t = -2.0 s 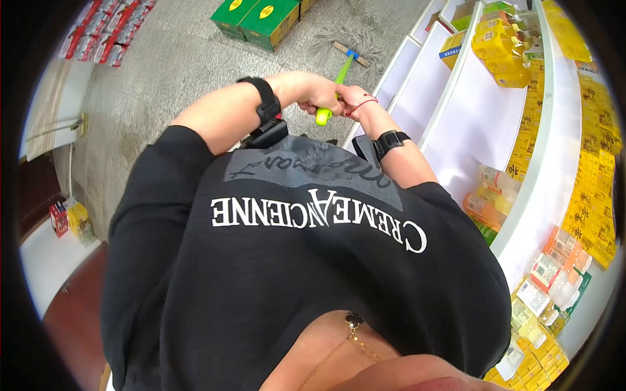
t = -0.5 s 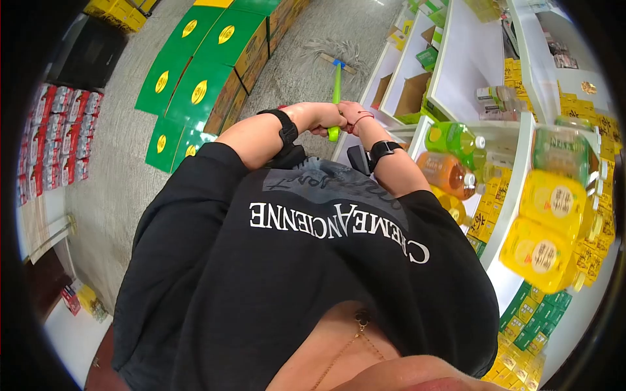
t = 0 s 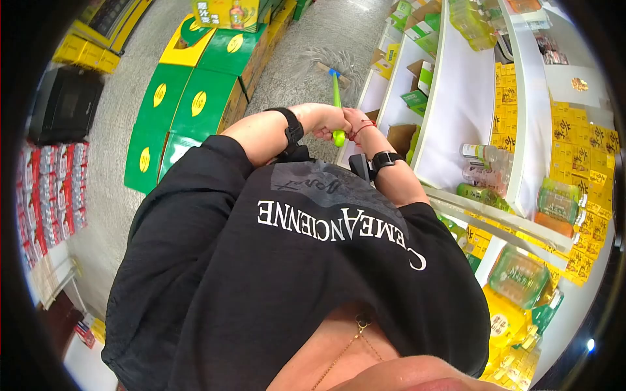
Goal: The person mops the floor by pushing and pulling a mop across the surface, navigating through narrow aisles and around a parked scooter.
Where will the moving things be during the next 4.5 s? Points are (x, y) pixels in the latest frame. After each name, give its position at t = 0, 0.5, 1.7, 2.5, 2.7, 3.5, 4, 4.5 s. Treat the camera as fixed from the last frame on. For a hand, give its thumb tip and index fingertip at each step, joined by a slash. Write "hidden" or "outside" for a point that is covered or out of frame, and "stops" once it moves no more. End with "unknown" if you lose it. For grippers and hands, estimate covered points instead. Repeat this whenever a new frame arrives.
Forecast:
string mop with green handle: (335, 82) (377, 25) outside outside outside outside outside outside
left hand: (350, 135)/(342, 139) (387, 60)/(377, 62) outside outside outside outside outside outside
right hand: (339, 130)/(336, 121) (370, 62)/(364, 55) outside outside outside outside outside outside

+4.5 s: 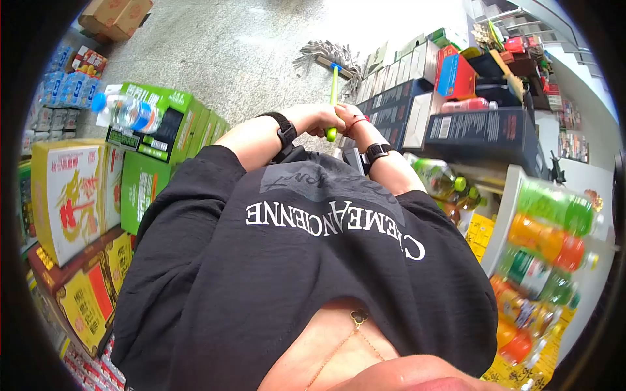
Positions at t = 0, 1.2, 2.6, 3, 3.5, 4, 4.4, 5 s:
string mop with green handle: (335, 77) outside outside (483, 12) (498, 31) (509, 64) (519, 94) (520, 146)
left hand: (345, 131)/(336, 129) outside outside outside (486, 10)/(484, 12) (499, 41)/(497, 41) (513, 70)/(513, 70) (518, 121)/(517, 120)
right hand: (331, 107)/(328, 109) outside outside outside (487, 20)/(484, 18) (497, 52)/(494, 51) (510, 81)/(508, 81) (510, 129)/(509, 128)

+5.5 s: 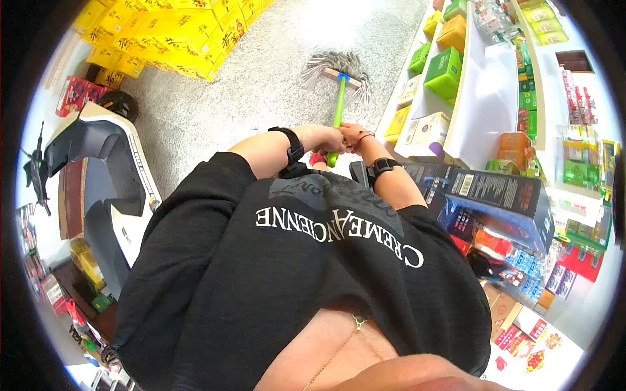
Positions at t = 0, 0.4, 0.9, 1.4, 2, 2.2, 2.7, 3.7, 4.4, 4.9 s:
string mop with green handle: (341, 88) (379, 32) outside outside outside outside outside outside outside outside
left hand: (345, 154)/(333, 155) (381, 67)/(371, 67) (408, 28)/(401, 25) outside outside outside outside outside outside outside
right hand: (334, 128)/(334, 129) (369, 58)/(367, 60) (396, 21)/(393, 23) outside outside outside outside outside outside outside

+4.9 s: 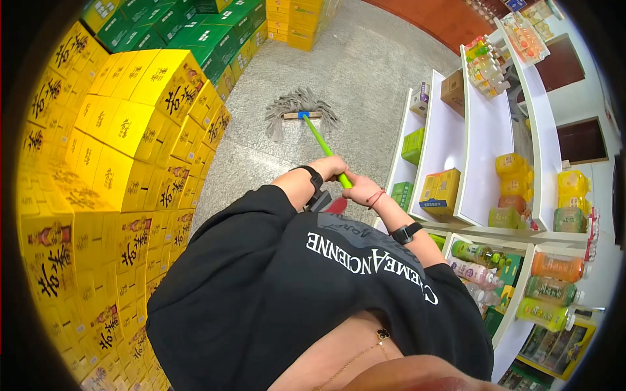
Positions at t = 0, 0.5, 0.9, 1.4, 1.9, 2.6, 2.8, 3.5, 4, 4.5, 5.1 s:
string mop with green handle: (311, 126) (356, 71) (390, 51) (398, 22) (402, 7) outside outside outside outside outside outside
left hand: (348, 168)/(344, 175) (385, 103)/(381, 107) (409, 81)/(406, 82) (417, 49)/(413, 49) (420, 30)/(416, 31) (424, 7)/(422, 7) (428, 5)/(426, 4) outside outside outside outside
right hand: (345, 192)/(344, 176) (392, 109)/(388, 101) (415, 82)/(411, 78) (418, 45)/(416, 45) (422, 25)/(419, 25) outside/(428, 0) outside/(429, 1) outside outside outside outside

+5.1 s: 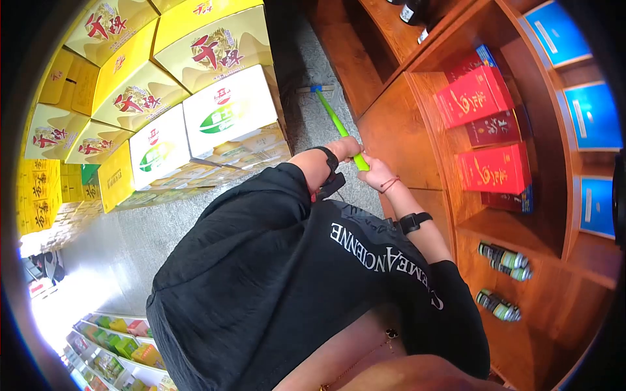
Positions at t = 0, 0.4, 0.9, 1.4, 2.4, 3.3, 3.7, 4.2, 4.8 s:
string mop with green handle: (325, 103) (330, 78) (335, 71) (338, 172) (334, 104) (338, 173) (353, 248) (352, 206) (354, 244)
left hand: (364, 151)/(356, 160) (349, 109)/(350, 118) (343, 127)/(339, 132) (334, 222)/(335, 235) (337, 176)/(334, 179) (342, 279)/(333, 271) (359, 353)/(349, 343) (359, 305)/(351, 296) (357, 338)/(351, 329)
right hand: (360, 175)/(358, 161) (350, 122)/(351, 116) (341, 119)/(344, 113) (336, 256)/(335, 246) (316, 146)/(320, 153) (316, 235)/(326, 235) (339, 307)/(345, 302) (334, 253)/(342, 253) (335, 288)/(340, 286)

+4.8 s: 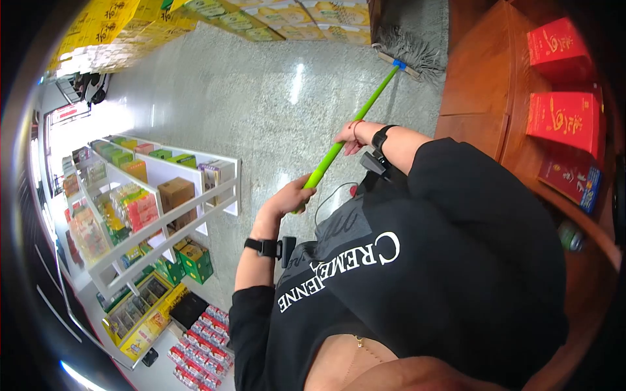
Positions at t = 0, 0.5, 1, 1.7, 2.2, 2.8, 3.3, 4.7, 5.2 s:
string mop with green handle: (381, 88) (309, 172) (286, 138) (259, 133) (275, 211) (226, 171) (209, 152) (186, 167) (164, 146)
left hand: (316, 192)/(317, 181) (302, 294)/(301, 280) (292, 245)/(293, 238) (278, 232)/(280, 226) (320, 307)/(319, 297) (257, 244)/(261, 242) (231, 214)/(236, 213) (211, 215)/(216, 216) (186, 142)/(198, 144)
right hand: (335, 139)/(342, 144) (302, 241)/(314, 236) (288, 197)/(299, 195) (278, 187)/(287, 186) (308, 263)/(317, 257) (254, 206)/(264, 204) (239, 179)/(246, 179) (212, 193)/(221, 192) (188, 153)/(193, 145)

